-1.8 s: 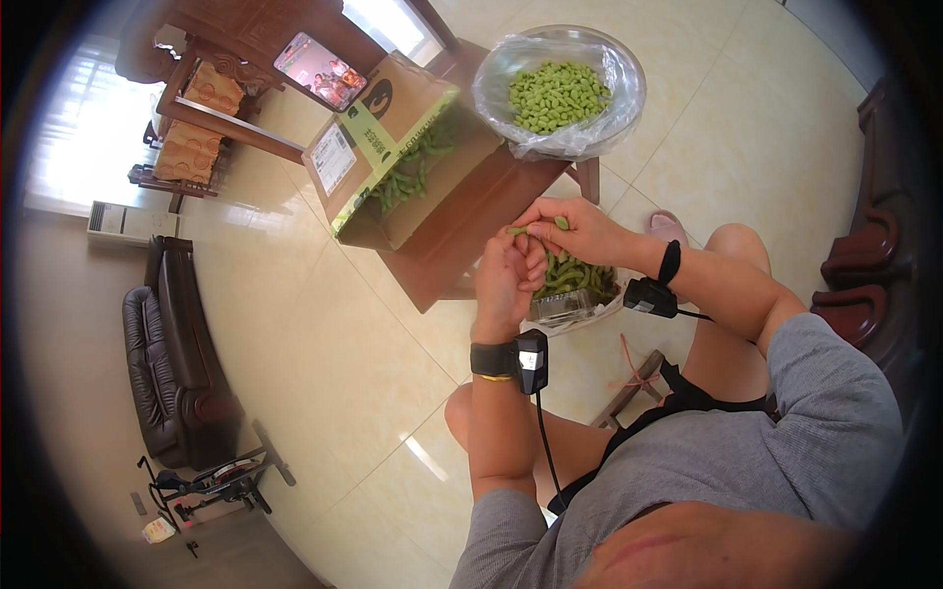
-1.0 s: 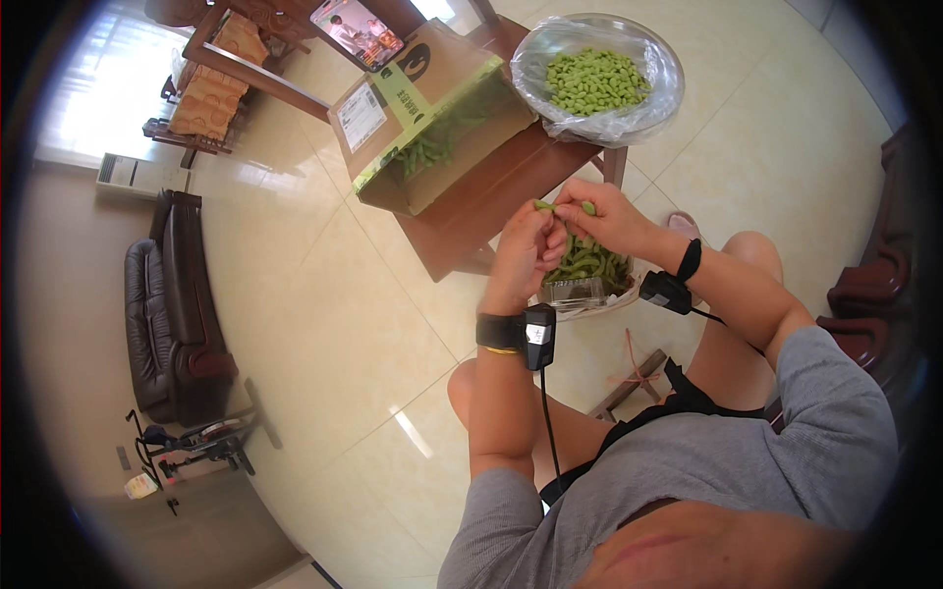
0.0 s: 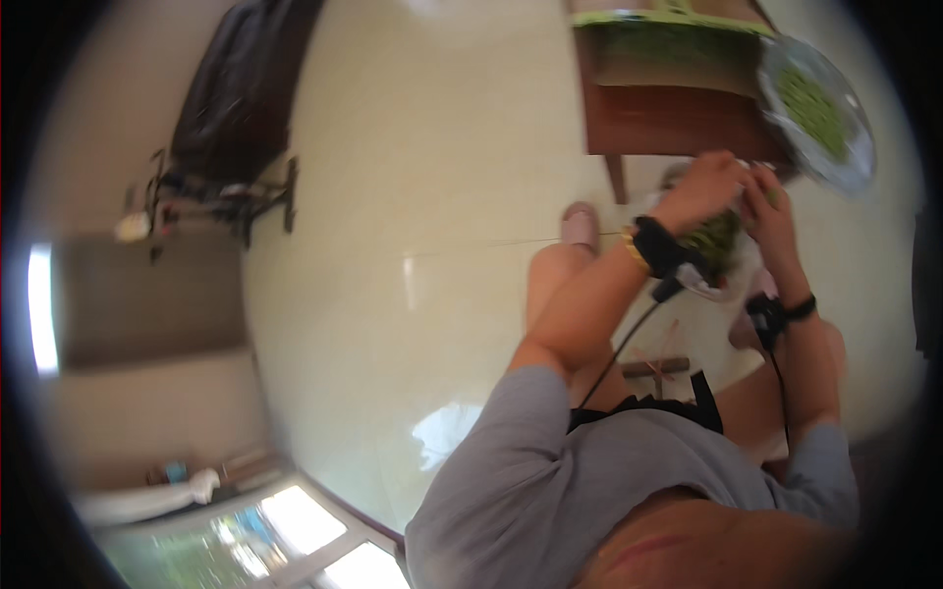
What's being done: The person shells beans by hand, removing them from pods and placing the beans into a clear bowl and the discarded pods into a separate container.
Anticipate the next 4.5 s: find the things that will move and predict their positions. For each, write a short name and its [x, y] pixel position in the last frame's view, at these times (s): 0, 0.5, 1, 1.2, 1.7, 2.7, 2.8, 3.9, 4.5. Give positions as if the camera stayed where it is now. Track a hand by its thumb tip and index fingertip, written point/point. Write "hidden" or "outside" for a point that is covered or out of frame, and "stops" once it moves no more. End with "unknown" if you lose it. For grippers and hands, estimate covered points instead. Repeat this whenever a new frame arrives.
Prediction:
green bean pod: [772, 196] [764, 194] [759, 193] [758, 193] [753, 196] [746, 188] [745, 186] [746, 189] [726, 179]
left hand: [732, 179]/[735, 186] [727, 165]/[720, 184] [728, 159]/[722, 181] [728, 164]/[721, 181] [724, 171]/[721, 176] [729, 175]/[726, 183] [728, 177]/[725, 184] [712, 178]/[717, 183] [734, 189]/[728, 183]
right hand: [746, 180]/[740, 178] [743, 178]/[739, 194] [740, 176]/[737, 185] [738, 177]/[735, 187] [735, 180]/[734, 188] [738, 174]/[736, 188] [735, 176]/[735, 189] [740, 177]/[745, 186] [718, 194]/[722, 181]

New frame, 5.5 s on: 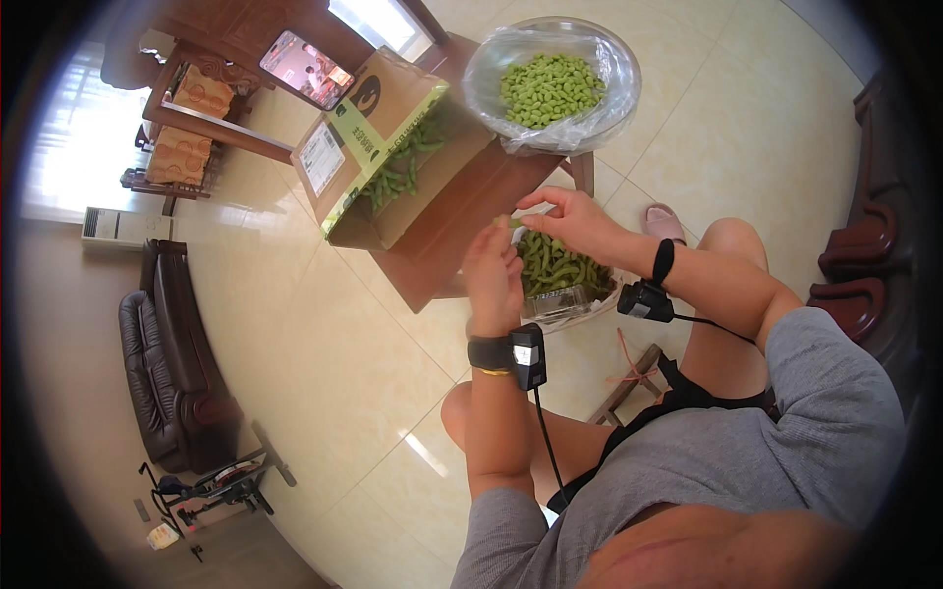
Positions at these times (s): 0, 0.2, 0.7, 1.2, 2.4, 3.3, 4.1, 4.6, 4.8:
left hand: [501, 222]/[504, 226] [495, 221]/[497, 235] [489, 221]/[506, 232] [500, 227]/[508, 248] [505, 230]/[508, 237] [515, 232]/[518, 231] [513, 230]/[512, 226] [525, 236]/[519, 229] [527, 230]/[520, 229]
right hand: [526, 215]/[525, 215] [526, 231]/[523, 220] [525, 225]/[519, 222] [529, 216]/[517, 216] [531, 229]/[511, 220] [531, 225]/[513, 221] [528, 226]/[501, 211] [530, 231]/[505, 221] [531, 214]/[526, 222]

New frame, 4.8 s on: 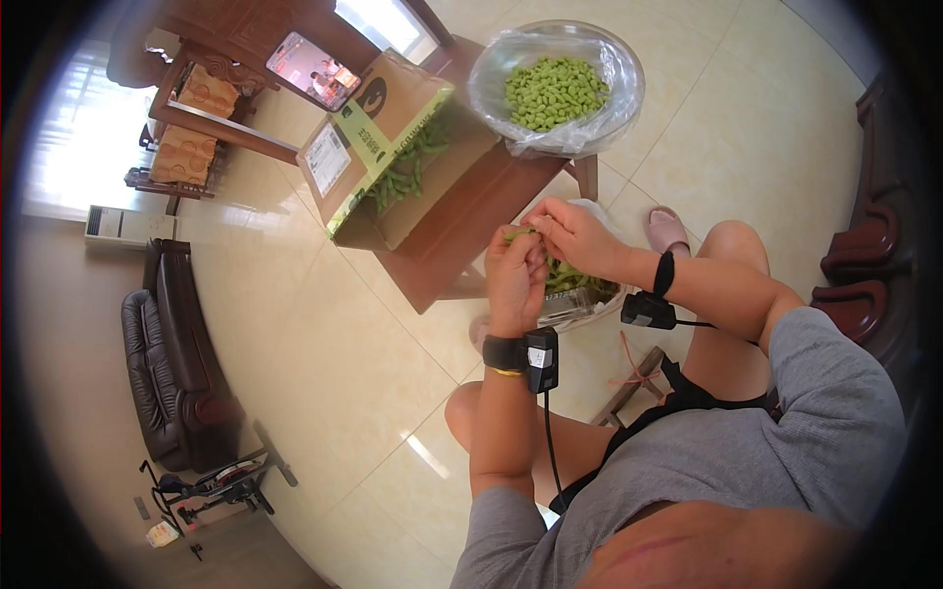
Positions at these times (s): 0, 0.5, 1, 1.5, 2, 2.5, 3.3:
green bean pod: [514, 236] [523, 225] hidden hidden hidden [540, 234] [544, 240]
left hand: [532, 233]/[525, 231] [529, 223]/[533, 228] [540, 226]/[555, 235] [542, 225]/[558, 230] [539, 224]/[559, 223] [536, 233]/[545, 235] [538, 232]/[547, 231]
right hand: [535, 217]/[531, 224] [535, 213]/[549, 221] stops

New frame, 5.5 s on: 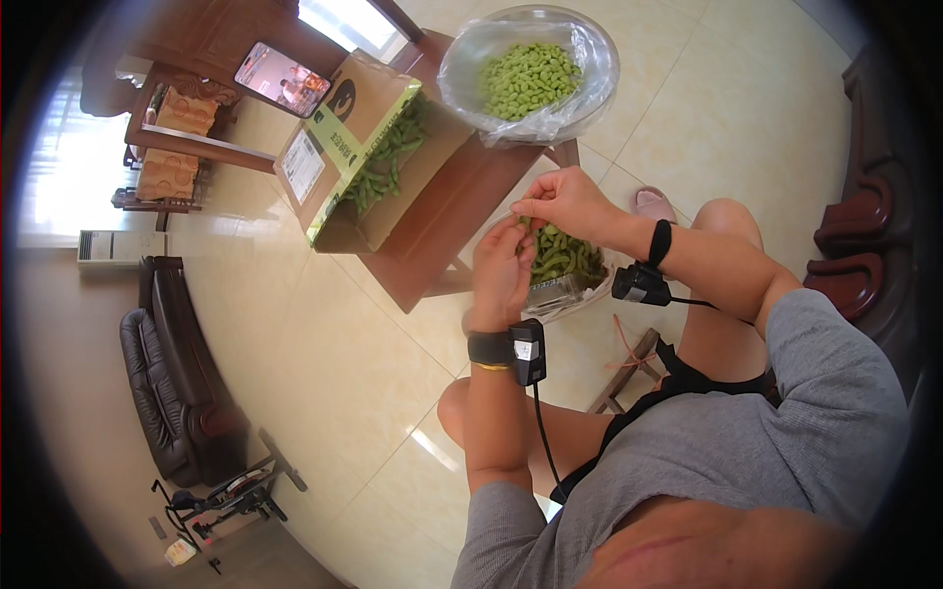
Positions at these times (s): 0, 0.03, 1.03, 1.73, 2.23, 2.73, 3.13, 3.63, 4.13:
left hand: [521, 226]/[525, 217] [520, 226]/[524, 217] [506, 224]/[514, 218] [504, 218]/[517, 226] [493, 216]/[509, 237] [495, 221]/[505, 238] [493, 229]/[502, 244] [505, 225]/[510, 233] [493, 224]/[505, 225]
right hand: [517, 206]/[526, 211] [517, 207]/[526, 211] [523, 194]/[527, 199] [510, 202]/[516, 211] [514, 210]/[516, 215] [515, 216]/[508, 216] [519, 218]/[510, 215] [520, 223]/[509, 218] [518, 222]/[497, 214]

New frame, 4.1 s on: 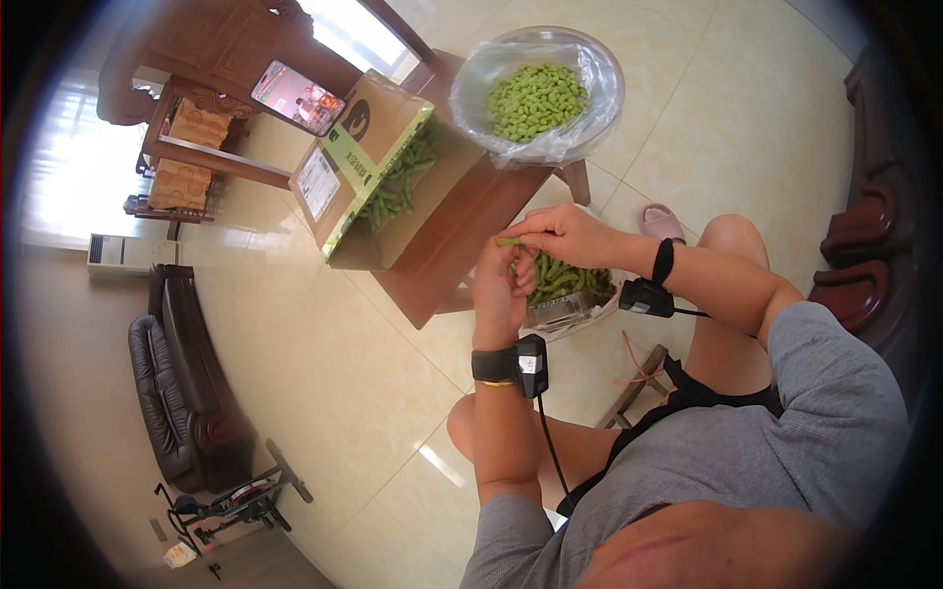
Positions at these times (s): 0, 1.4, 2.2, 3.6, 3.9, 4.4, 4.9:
green bean pod: [508, 241] [517, 245] [530, 239] hidden hidden hidden hidden
left hand: [503, 243]/[515, 244] [521, 254]/[530, 237] [536, 241]/[542, 247] [498, 249]/[511, 242] [505, 243]/[520, 237] [502, 236]/[511, 236] [510, 237]/[519, 236]
right hand: [528, 241]/[507, 233] [528, 243]/[509, 240] [534, 224]/[532, 222] [524, 215]/[493, 197] [406, 100]/[333, 94] [351, 69]/[301, 82] [437, 174]/[411, 142]

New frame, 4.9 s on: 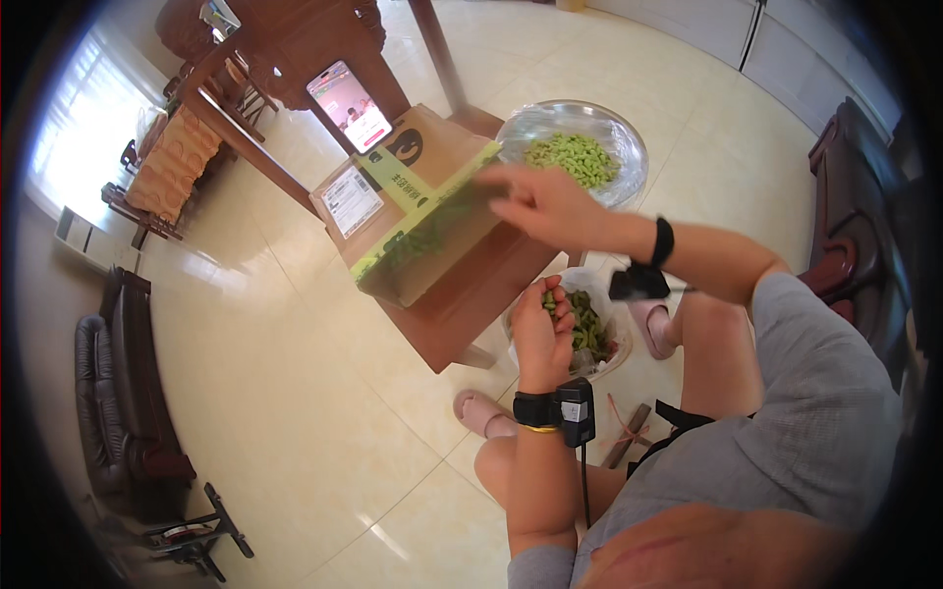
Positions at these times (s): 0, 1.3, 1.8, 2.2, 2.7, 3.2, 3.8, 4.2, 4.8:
green bean pod: hidden hidden [578, 253] [589, 316] [571, 296] [559, 282] [554, 283] [559, 266] [545, 287]
left hand: [546, 283]/[553, 283] [548, 272]/[556, 273] [550, 277]/[559, 277] [544, 280]/[559, 282] [562, 283]/[574, 313] [563, 275]/[568, 305] [562, 287]/[569, 303] [543, 284]/[554, 301] [534, 279]/[548, 296]
right hand: [503, 207]/[481, 172] [397, 103]/[347, 95] [553, 231]/[541, 244] [579, 299]/[569, 295] [562, 277]/[549, 270] [554, 262]/[542, 254] [556, 267]/[550, 276] [554, 255]/[549, 267] [557, 284]/[545, 276]

